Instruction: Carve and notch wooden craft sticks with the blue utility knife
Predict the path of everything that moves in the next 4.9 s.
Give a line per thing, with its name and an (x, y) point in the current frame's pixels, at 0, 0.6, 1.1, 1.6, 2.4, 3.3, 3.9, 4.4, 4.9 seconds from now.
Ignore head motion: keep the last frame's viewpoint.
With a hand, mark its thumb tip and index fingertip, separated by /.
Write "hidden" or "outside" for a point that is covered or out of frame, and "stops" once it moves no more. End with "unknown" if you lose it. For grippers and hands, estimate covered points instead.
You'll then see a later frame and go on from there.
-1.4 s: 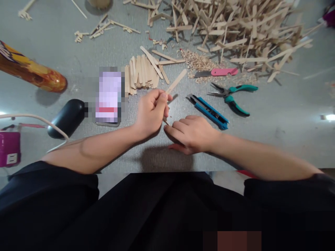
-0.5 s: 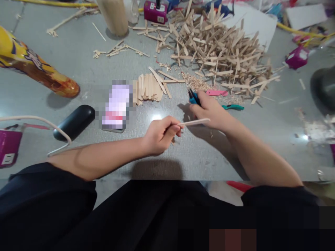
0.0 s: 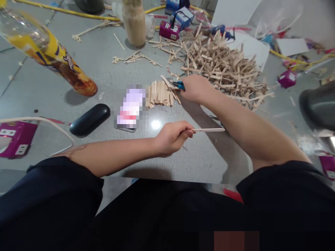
blue utility knife: (184, 86) (186, 89) (187, 85) (191, 86) (183, 81) (192, 103) (213, 116) (201, 113) (199, 114)
pale wooden craft stick: (206, 130) (205, 126) (207, 127) (205, 125) (203, 122) (197, 111) (185, 101) (186, 101) (187, 105)
long pale craft stick: (167, 82) (167, 82) (167, 82) (167, 82) (170, 78) (171, 98) stops
left hand: (192, 132)/(192, 137) (193, 130)/(192, 134) (194, 130)/(193, 135) (193, 129)/(192, 133) (193, 127)/(192, 132) (188, 117)/(189, 123) (189, 108)/(182, 115) (189, 109)/(183, 116) (187, 114)/(183, 121)
right hand: (183, 91)/(182, 89) (183, 94)/(184, 92) (183, 90)/(184, 90) (176, 86)/(179, 89) (166, 83)/(174, 81) (177, 98)/(183, 101) (193, 119)/(201, 113) (190, 117)/(190, 103) (187, 118)/(187, 109)

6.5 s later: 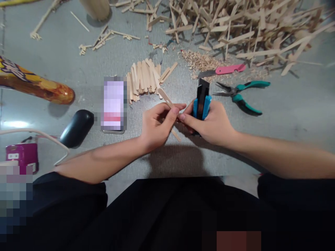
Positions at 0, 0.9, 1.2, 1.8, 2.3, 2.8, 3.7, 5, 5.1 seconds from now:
blue utility knife: (201, 107) (197, 102) (197, 103) (198, 98) (198, 98) (197, 101) (209, 83) (198, 99) (197, 102)
pale wooden craft stick: (170, 104) (174, 100) (174, 101) (173, 96) (173, 97) (172, 99) stops
left hand: (184, 104)/(181, 113) (178, 107)/(180, 114) (177, 108)/(179, 117) (174, 103)/(175, 112) (175, 100)/(173, 113) (174, 103)/(174, 113) stops
right hand: (172, 114)/(189, 125) (184, 109)/(187, 98) (184, 111)/(184, 98) (183, 106)/(187, 94) (185, 103)/(192, 92) (183, 107)/(185, 100) (198, 86)/(197, 78) (185, 104)/(187, 98) (183, 106)/(185, 101)

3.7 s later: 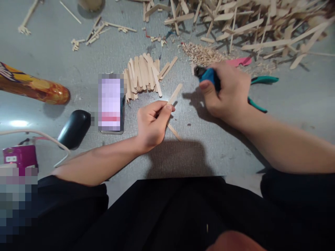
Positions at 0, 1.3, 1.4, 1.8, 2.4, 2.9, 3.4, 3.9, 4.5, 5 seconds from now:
blue utility knife: (212, 79) (200, 97) (199, 100) (197, 102) (203, 91) (197, 104) (194, 112) stops
left hand: (174, 103)/(175, 113) (175, 103)/(176, 112) (174, 102)/(176, 111) (176, 103)/(178, 110) (180, 109)/(182, 118) (180, 104)/(178, 113) (179, 101)/(180, 112) (180, 102)/(179, 114) stops
right hand: (200, 83)/(199, 74) (186, 102)/(188, 95) (184, 105)/(187, 98) (182, 105)/(185, 99) (191, 93)/(189, 88) (197, 88)/(187, 106) (180, 106)/(185, 110) (179, 109)/(185, 114) stops

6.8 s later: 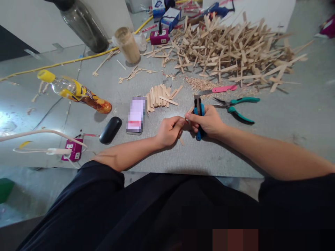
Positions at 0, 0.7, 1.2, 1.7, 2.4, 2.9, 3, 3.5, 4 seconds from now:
blue utility knife: (198, 117) (200, 113) (200, 113) (199, 112) (197, 111) (198, 111) (197, 113) (202, 103) (202, 100)
pale wooden craft stick: (186, 120) (187, 112) (188, 113) (185, 111) (180, 107) (181, 108) (181, 107) (184, 114) (195, 117)
left hand: (188, 117)/(186, 127) (187, 114)/(179, 123) (189, 117)/(182, 126) (187, 115)/(181, 122) (181, 112)/(177, 120) (182, 113)/(177, 120) (182, 113)/(177, 120) (184, 119)/(179, 126) (180, 125)/(186, 122)
right hand: (181, 117)/(189, 120) (184, 113)/(192, 111) (183, 109)/(194, 115) unknown

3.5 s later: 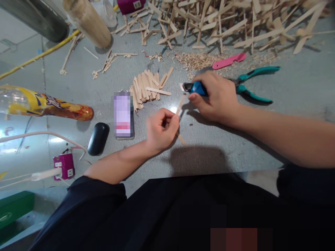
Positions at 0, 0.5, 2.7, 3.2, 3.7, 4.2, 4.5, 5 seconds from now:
blue utility knife: (200, 89) (201, 84) hidden (217, 108) (226, 128) (238, 135) (232, 141) (225, 141)
pale wooden craft stick: (180, 107) (194, 108) stops
tan wooden craft stick: (181, 138) (181, 138) (181, 138) (181, 138) (181, 138) (181, 138) (192, 126) (192, 126)
left hand: (180, 115)/(175, 124) (176, 121)/(183, 117) (186, 113)/(188, 112) (186, 113)/(188, 113) (184, 112)/(187, 112) (187, 114)/(189, 115) stops
right hand: (187, 95)/(187, 87) (192, 87)/(188, 78) unknown

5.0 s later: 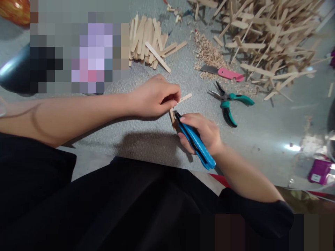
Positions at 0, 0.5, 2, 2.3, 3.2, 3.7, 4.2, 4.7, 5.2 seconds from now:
left hand: (174, 104)/(175, 105) (174, 105)/(175, 106) (175, 104)/(177, 107) (175, 104)/(177, 107) (174, 104)/(175, 105) (173, 104)/(172, 102) (173, 104)/(168, 97) stops
right hand: (180, 135)/(178, 121) (179, 133)/(176, 119) (177, 128)/(175, 122) (178, 128)/(175, 123) (179, 130)/(174, 126) (179, 131)/(174, 127) (180, 132)/(175, 128) (181, 134)/(176, 130) (181, 134)/(177, 131)

